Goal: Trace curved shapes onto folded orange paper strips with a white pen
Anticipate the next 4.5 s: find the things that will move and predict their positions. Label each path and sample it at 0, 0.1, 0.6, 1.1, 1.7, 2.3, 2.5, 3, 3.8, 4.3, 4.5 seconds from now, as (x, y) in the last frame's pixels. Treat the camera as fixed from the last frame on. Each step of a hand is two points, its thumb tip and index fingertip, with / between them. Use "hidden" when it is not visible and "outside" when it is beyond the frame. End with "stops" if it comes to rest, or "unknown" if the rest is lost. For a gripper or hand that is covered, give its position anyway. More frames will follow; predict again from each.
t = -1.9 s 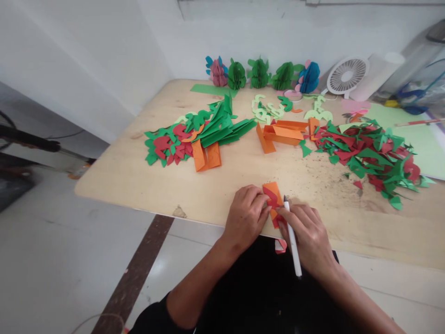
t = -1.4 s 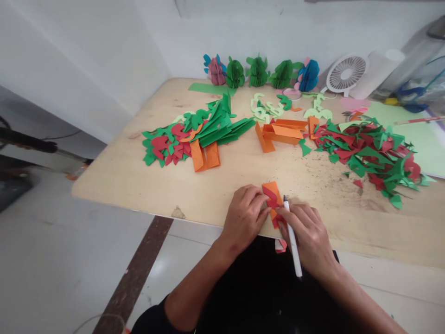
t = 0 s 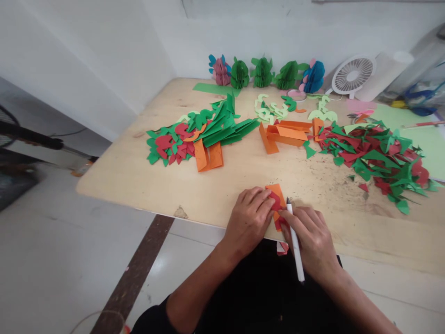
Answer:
white pen: (295, 241) (295, 241) (295, 240) (296, 239) (296, 240) (295, 241) (296, 239) (292, 237) (306, 232) (308, 201) (304, 189)
left hand: (273, 208)/(275, 203) (273, 208)/(274, 203) (271, 208)/(274, 204) (274, 210)/(274, 203) (278, 218)/(275, 205) (278, 218)/(274, 206) stops
right hand: (286, 223)/(277, 214) (285, 223)/(277, 214) (285, 223)/(278, 215) (284, 222)/(276, 212) (285, 224)/(278, 215) (286, 224)/(278, 214) (285, 221)/(277, 212) (282, 219)/(270, 209) (285, 213)/(277, 202) (283, 188)/(280, 183) (275, 186)/(277, 186)

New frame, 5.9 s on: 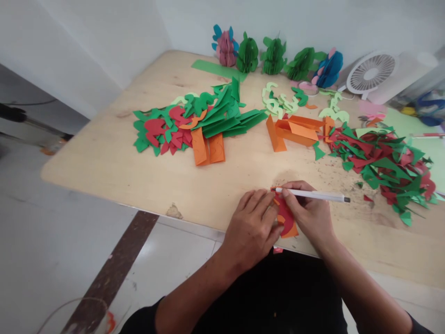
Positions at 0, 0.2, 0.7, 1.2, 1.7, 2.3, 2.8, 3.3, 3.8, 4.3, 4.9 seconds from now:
white pen: (311, 194) (311, 194) (311, 199) (315, 203) (320, 210) (325, 220) (323, 215) (324, 216) (327, 222) (328, 227) (328, 232)
right hand: (282, 191)/(282, 191) (283, 191)/(281, 191) (283, 194)/(281, 194) (286, 197)/(285, 196) (291, 202)/(289, 201) (295, 209)/(292, 210) (294, 205)/(290, 206) (295, 206)/(292, 207) (297, 210)/(295, 211) (298, 213)/(296, 214) (298, 218)/(296, 220)

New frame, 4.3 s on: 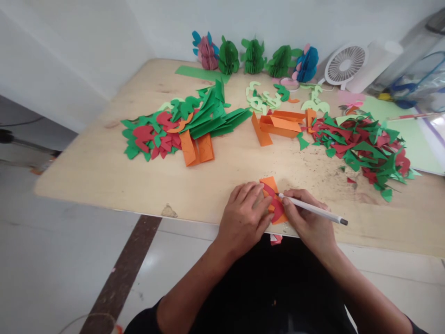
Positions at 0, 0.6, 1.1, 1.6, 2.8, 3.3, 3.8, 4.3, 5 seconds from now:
white pen: (311, 208) (312, 212) (313, 203) (316, 207) (323, 221) (331, 229) (306, 238) (305, 240) (326, 236)
right hand: (284, 199)/(283, 201) (285, 203)/(283, 205) (284, 200)/(283, 201) (287, 202)/(286, 204) (292, 212)/(291, 212) (298, 214)/(295, 213) (290, 218)/(280, 209) (288, 217)/(282, 210) (291, 226)/(288, 228)

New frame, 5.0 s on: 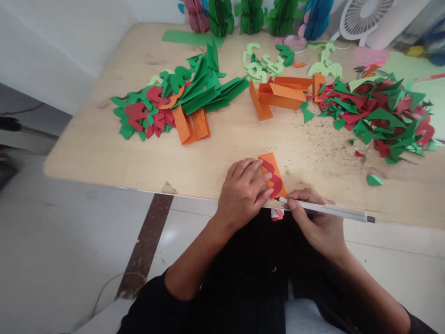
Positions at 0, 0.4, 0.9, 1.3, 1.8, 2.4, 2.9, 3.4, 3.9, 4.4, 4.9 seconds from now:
white pen: (325, 210) (322, 210) (320, 210) (319, 210) (321, 209) (325, 207) (327, 205) (327, 204) (328, 204) (330, 202) (332, 201)
right hand: (289, 200)/(286, 203) (287, 200)/(285, 204) (286, 200)/(284, 203) (286, 200)/(283, 203) (287, 200)/(285, 202) (291, 197)/(289, 201) (292, 195)/(290, 198) (293, 193)/(292, 198) (294, 194)/(292, 198) (296, 192)/(293, 195) (298, 191)/(295, 195)

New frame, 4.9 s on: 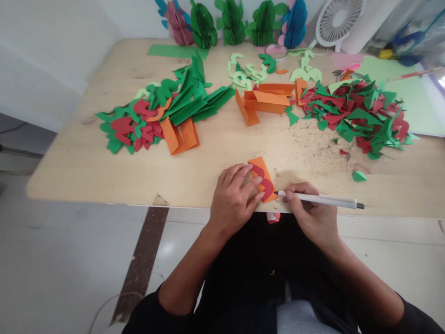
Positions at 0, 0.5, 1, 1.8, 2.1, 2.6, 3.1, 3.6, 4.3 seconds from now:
white pen: (319, 199) (317, 200) (316, 199) (313, 194) (314, 195) (316, 198) (292, 211) (288, 216) (286, 215)
right hand: (287, 193)/(285, 197) (286, 193)/(283, 197) (286, 191)/(284, 195) (283, 187)/(282, 190) (284, 187)/(281, 189) (287, 190)/(284, 194) (275, 192)/(266, 185) (274, 195)/(264, 187) (275, 197)/(264, 189)

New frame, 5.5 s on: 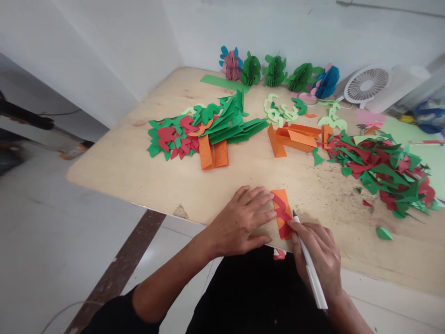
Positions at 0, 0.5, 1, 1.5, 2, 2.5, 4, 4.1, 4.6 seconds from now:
white pen: (309, 263) (310, 262) (309, 261) (310, 260) (308, 259) (326, 241) (310, 222) (310, 222) (315, 228)
left hand: (271, 241)/(276, 216) (272, 241)/(277, 217) (272, 241)/(278, 217) (279, 245)/(278, 216) (283, 233)/(280, 216) (281, 232)/(279, 217) stops
right hand: (296, 235)/(287, 226) (297, 235)/(288, 226) (296, 234)/(289, 226) (296, 234)/(288, 226) (296, 235)/(288, 226) (299, 221)/(289, 211) (286, 209)/(282, 208) (287, 210)/(282, 210) (290, 214)/(287, 213)

